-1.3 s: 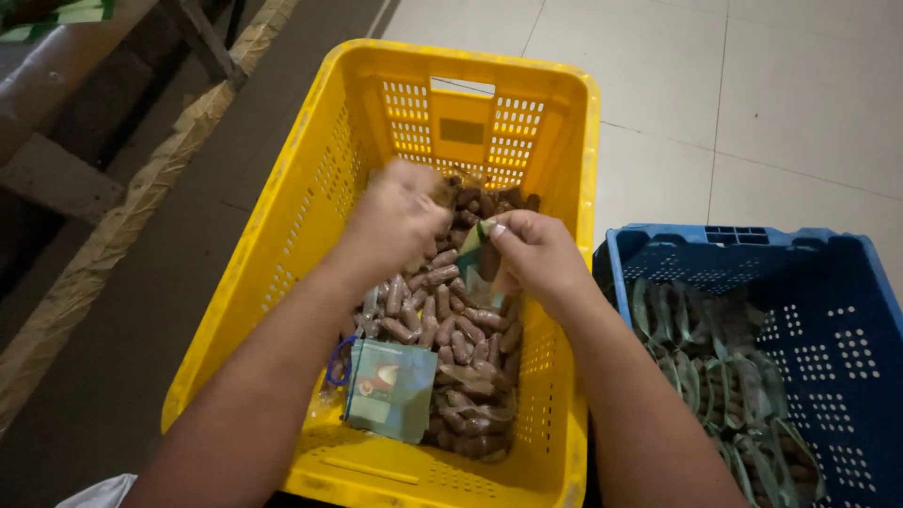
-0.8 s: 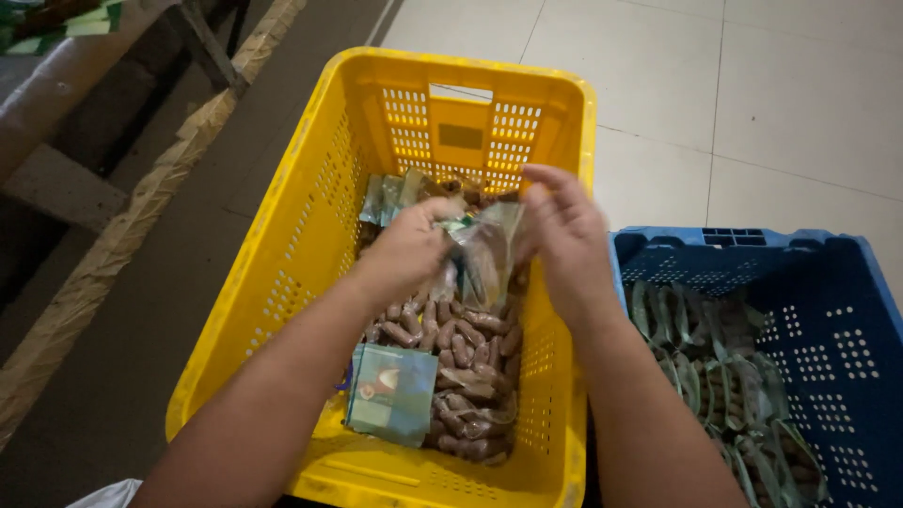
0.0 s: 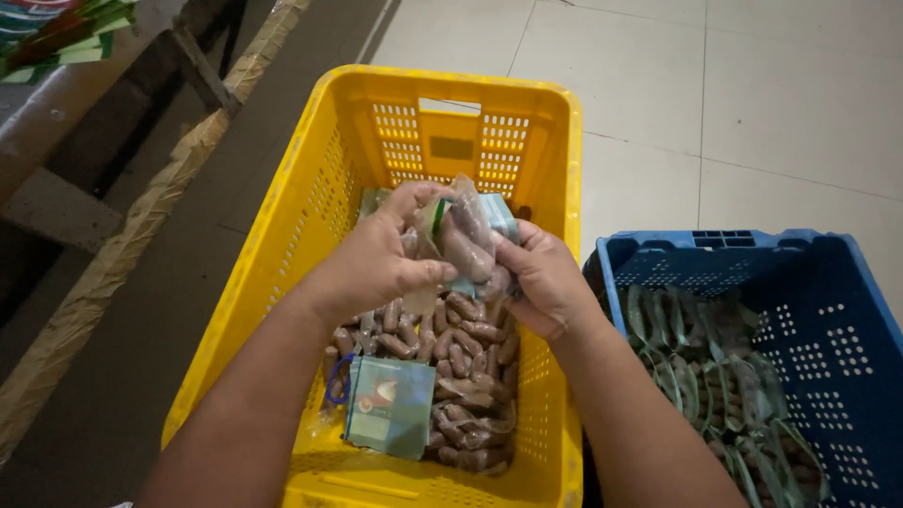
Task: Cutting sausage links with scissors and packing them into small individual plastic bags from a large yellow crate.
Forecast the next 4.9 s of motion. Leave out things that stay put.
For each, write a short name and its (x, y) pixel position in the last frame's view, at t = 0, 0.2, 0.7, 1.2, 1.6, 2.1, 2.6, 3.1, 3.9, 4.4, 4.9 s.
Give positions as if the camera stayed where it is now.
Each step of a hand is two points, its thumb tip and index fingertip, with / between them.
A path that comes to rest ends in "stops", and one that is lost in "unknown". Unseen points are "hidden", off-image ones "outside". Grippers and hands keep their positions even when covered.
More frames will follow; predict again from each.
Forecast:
clear and green plastic pouch: (468, 243) (467, 250) (482, 234) (496, 240) (490, 241) (491, 248) (487, 227) (489, 236) (543, 203) (519, 212) (493, 232)
short string of sausage links: (463, 243) (458, 250) (465, 244) (483, 248) (478, 245) (467, 232) (434, 209) (438, 205) hidden hidden hidden
left hand: (457, 275)/(456, 200) (459, 278)/(459, 191) (462, 265)/(449, 192) (460, 244)/(471, 213) (474, 268)/(481, 230) (456, 249)/(453, 213) (429, 232)/(424, 192) (451, 226)/(430, 182) (469, 280)/(473, 268) (497, 344)/(488, 331) (440, 235)/(427, 208)
right hand: (484, 231)/(482, 228) (478, 245)/(470, 231) (498, 228)/(492, 209) (504, 227)/(502, 205) (503, 225)/(497, 205) (507, 219)/(502, 203) (538, 187)/(484, 191) (526, 209)/(487, 205) (582, 172)/(547, 177) (589, 172)/(517, 172) (531, 210)/(490, 206)

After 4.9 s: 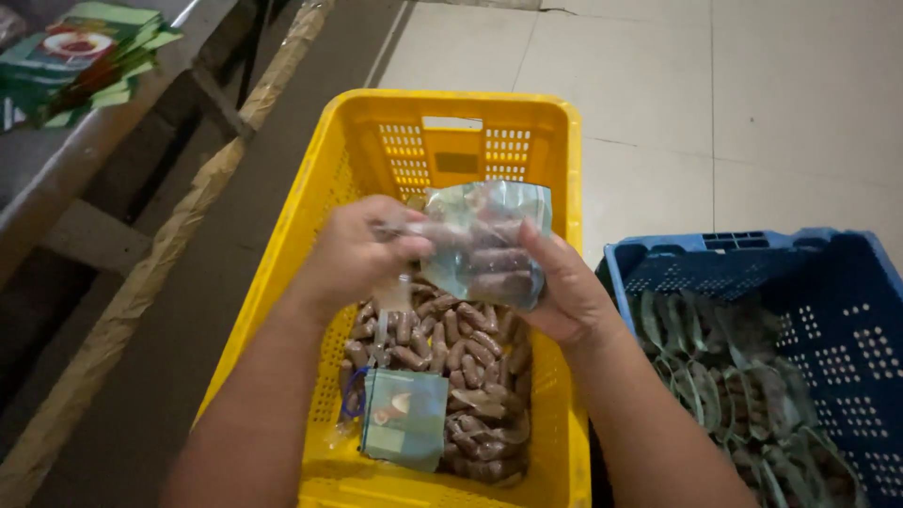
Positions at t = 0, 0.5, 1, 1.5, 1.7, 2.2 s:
clear and green plastic pouch: (490, 244) (511, 248) (512, 234) (507, 242) (500, 243) (494, 255)
brown sausage link in clear casing: (435, 234) (479, 239) hidden hidden hidden hidden
brown sausage link in clear casing: hidden hidden hidden (436, 276) (414, 212) (472, 226)
left hand: (436, 250)/(423, 225) (486, 255)/(468, 260) (459, 301)/(443, 311) (434, 283)/(431, 278) (401, 213)/(390, 210) (472, 240)/(452, 246)
right hand: (524, 222)/(486, 219) (513, 228)/(504, 228) (536, 200)/(517, 208) (530, 209)/(511, 216) (522, 211)/(501, 217) (493, 230)/(483, 233)

